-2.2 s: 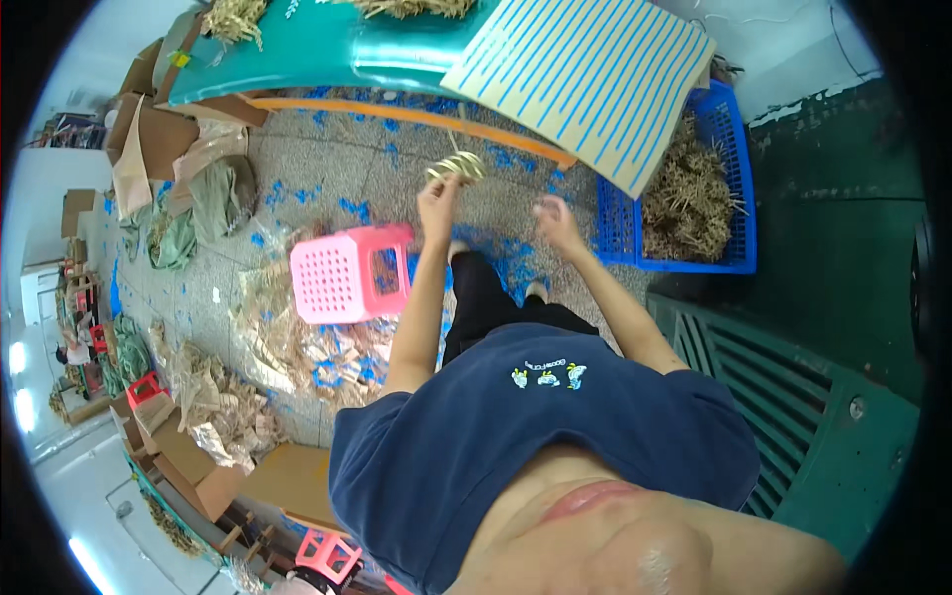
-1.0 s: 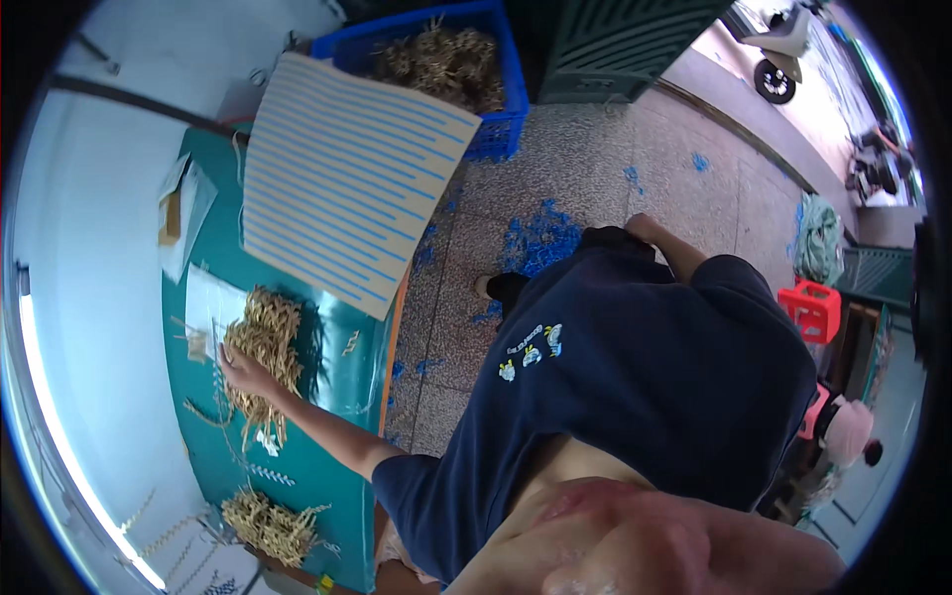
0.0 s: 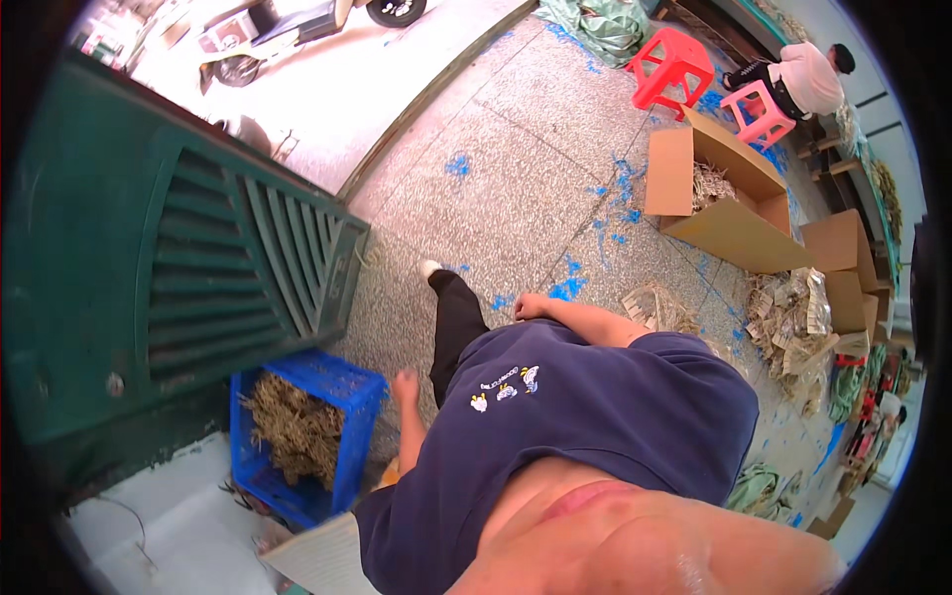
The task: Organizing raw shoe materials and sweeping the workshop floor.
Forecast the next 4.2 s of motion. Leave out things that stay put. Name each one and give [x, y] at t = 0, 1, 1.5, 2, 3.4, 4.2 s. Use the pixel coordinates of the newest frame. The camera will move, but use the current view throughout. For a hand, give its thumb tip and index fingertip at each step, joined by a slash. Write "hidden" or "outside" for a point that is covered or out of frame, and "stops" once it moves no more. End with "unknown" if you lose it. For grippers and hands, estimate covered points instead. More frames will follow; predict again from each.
left hand: [415, 375]/[410, 375] [332, 205]/[333, 213] [345, 141]/[347, 146] [404, 181]/[409, 190] [574, 284]/[570, 284] [604, 287]/[599, 283]
right hand: [514, 312]/[516, 311] [445, 131]/[455, 136] [356, 40]/[359, 45] [380, 120]/[383, 124] [410, 308]/[405, 305] [572, 453]/[568, 455]

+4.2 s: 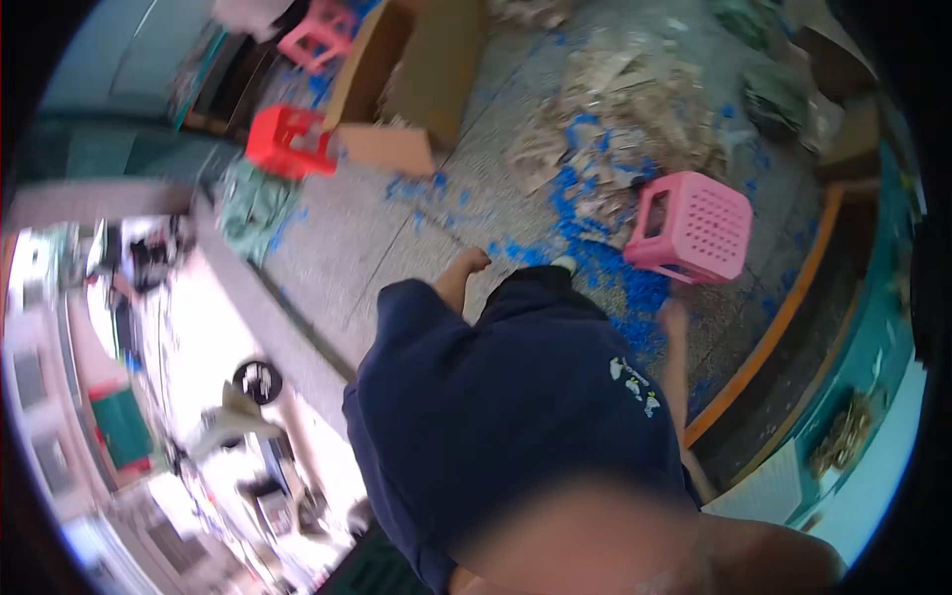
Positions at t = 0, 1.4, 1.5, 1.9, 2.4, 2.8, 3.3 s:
left hand: [491, 266]/[488, 269] [720, 245]/[717, 248] [730, 219]/[726, 220] [776, 138]/[771, 139] [733, 104]/[730, 109] [698, 26]/[696, 32] outside
right hand: [664, 310]/[667, 311] [816, 271]/[810, 270] [823, 265]/[817, 266] [830, 252]/[825, 252] [820, 119]/[821, 123] outside [758, 8]/[757, 12]

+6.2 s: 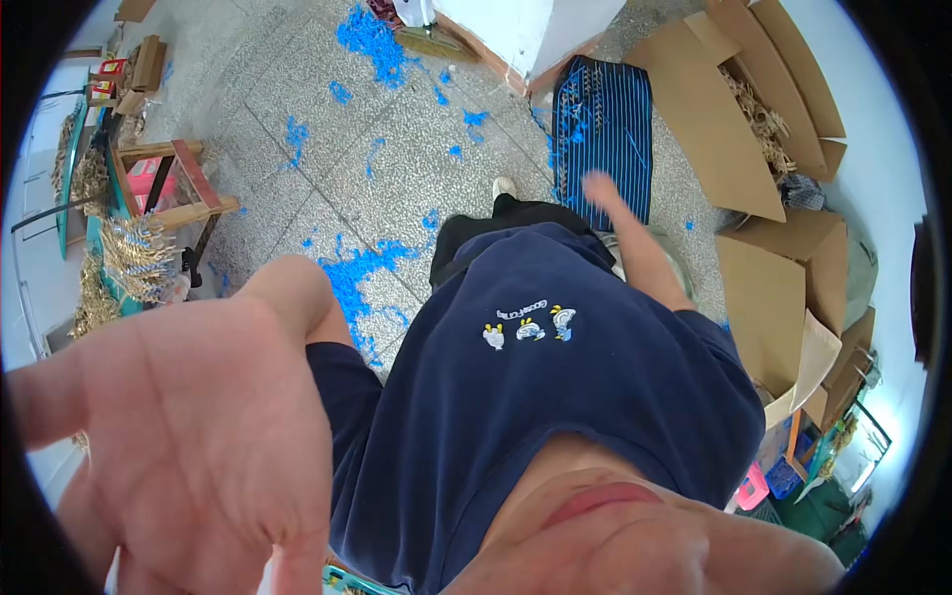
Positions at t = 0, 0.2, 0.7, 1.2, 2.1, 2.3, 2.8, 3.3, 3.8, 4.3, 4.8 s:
white-handled broom: [433, 36] [433, 36] [433, 36] outside outside outside [400, 32] [363, 84] [448, 269] [426, 197] [463, 362]
right hand: [577, 188]/[581, 191] [534, 39]/[533, 42] [565, 201]/[571, 209] [472, 96]/[474, 110] unknown

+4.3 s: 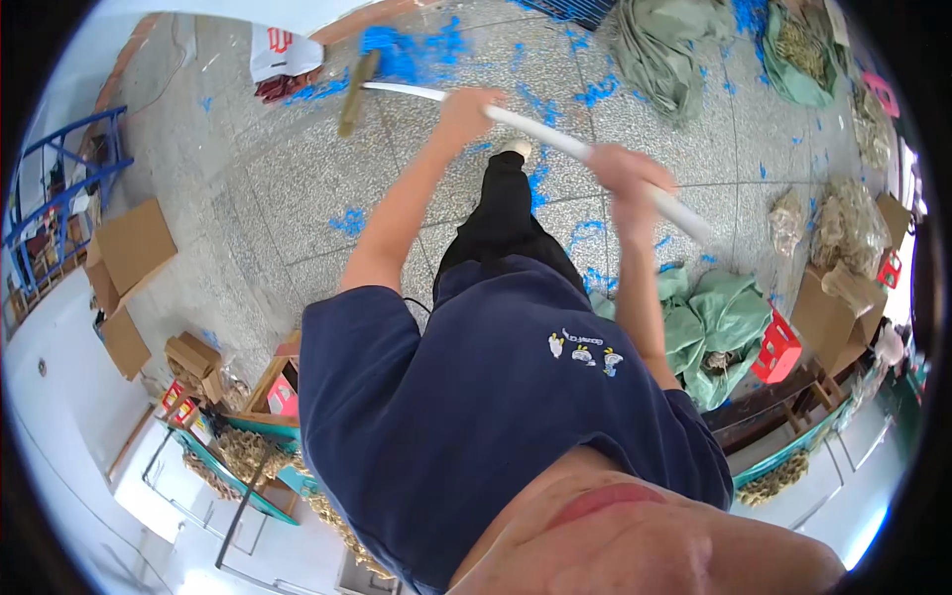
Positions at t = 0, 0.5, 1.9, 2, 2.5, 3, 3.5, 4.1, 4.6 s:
white-handled broom: [503, 116] [684, 169] [794, 258] [802, 264] [709, 172] [852, 224] [876, 176] [836, 103] [818, 121]
empty grey-green sack: [662, 52] [662, 52] [662, 52] [662, 52] [662, 52] [662, 52] [662, 52] [662, 52] outside
left hand: [508, 115]/[512, 102] [727, 211]/[728, 211] [809, 286]/[814, 283] [821, 306]/[825, 303] [703, 171]/[706, 166] [859, 229]/[861, 227] [896, 200]/[898, 198] [682, 56]/[673, 61] outside
right hand: [623, 172]/[613, 172] [867, 316]/[847, 323] [877, 372]/[865, 382] [882, 415]/[869, 415] [814, 232]/[810, 243] [917, 280]/[911, 292] unknown

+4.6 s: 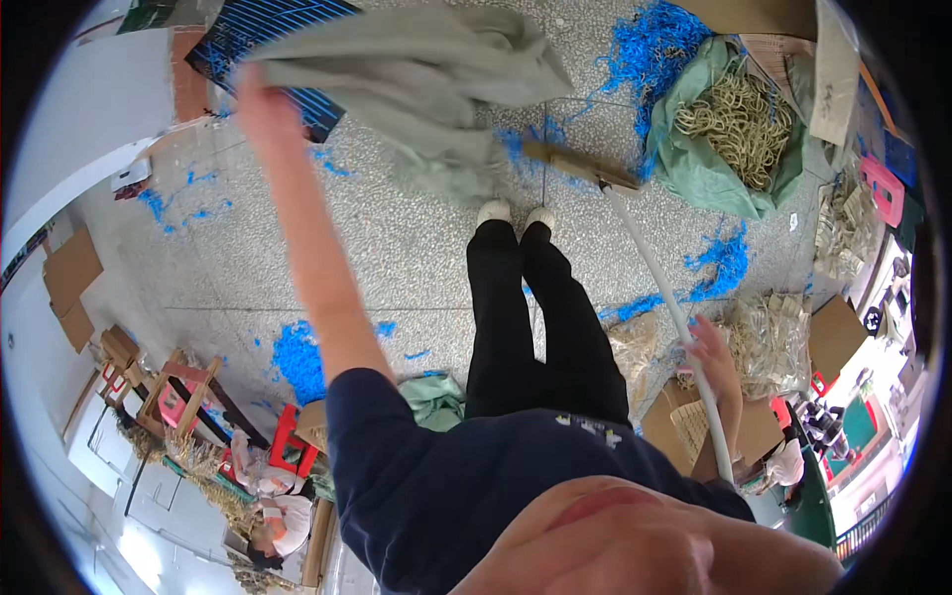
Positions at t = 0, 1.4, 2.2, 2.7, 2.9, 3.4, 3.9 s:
white-handled broom: [666, 295] [591, 253] [734, 380] [745, 232] [720, 315] [686, 441] [705, 292]
empty grey-green sack: [424, 82] [226, 341] [291, 237] stops
left hand: [261, 80]/[258, 65] [146, 487]/[149, 488] [324, 286]/[316, 277] [394, 410]/[384, 401] [406, 355]/[400, 345] [457, 362]/[452, 347] [395, 384]/[392, 374]
right hand: [694, 349]/[704, 317] [599, 264]/[603, 283] [731, 406]/[723, 415] [747, 212]/[742, 220] [714, 323]/[712, 330] [687, 469]/[691, 440] [704, 275]/[698, 279]

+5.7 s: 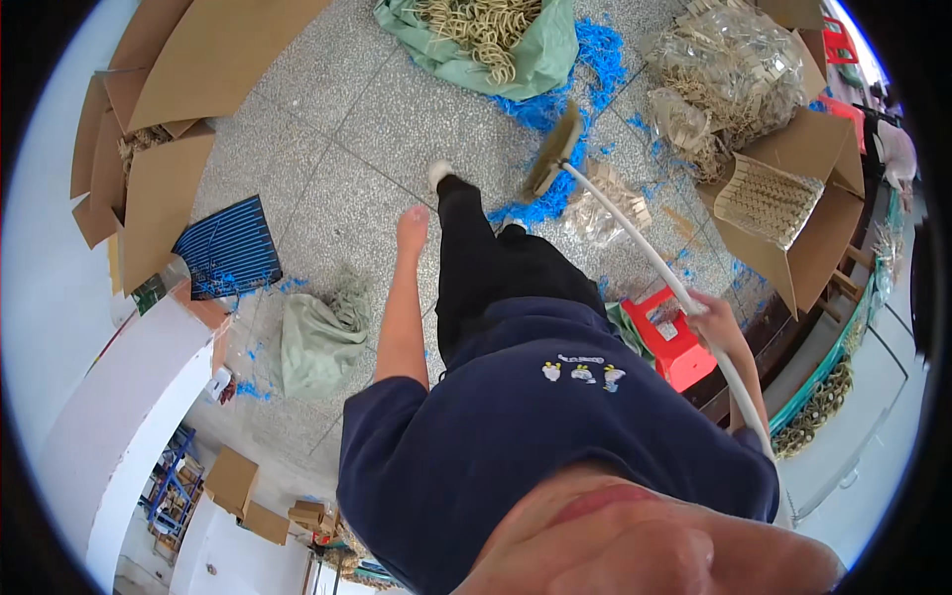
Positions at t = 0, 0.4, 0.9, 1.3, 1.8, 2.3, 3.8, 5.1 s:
white-handled broom: [666, 275] [671, 162] [613, 108] [623, 115] [614, 125] [613, 129] [646, 100] [610, 29]
green sack of coiled strips: [479, 33] [479, 33] [479, 33] outside [507, 7] [520, 3] [251, 32] [315, 214]
left hand: [428, 220]/[425, 217] [435, 89]/[433, 93] [418, 52]/[412, 57] [449, 11]/[434, 9] [572, 1]/outside [589, 6]/outside [148, 136]/[156, 134] [367, 206]/[371, 205]
right hand: [692, 321]/[687, 291] [697, 200]/[686, 193] [634, 132]/[631, 136] [641, 132]/[638, 137] [621, 140]/[623, 146] [616, 146]/[619, 152] [643, 104]/[650, 113] [620, 39]/[617, 44]

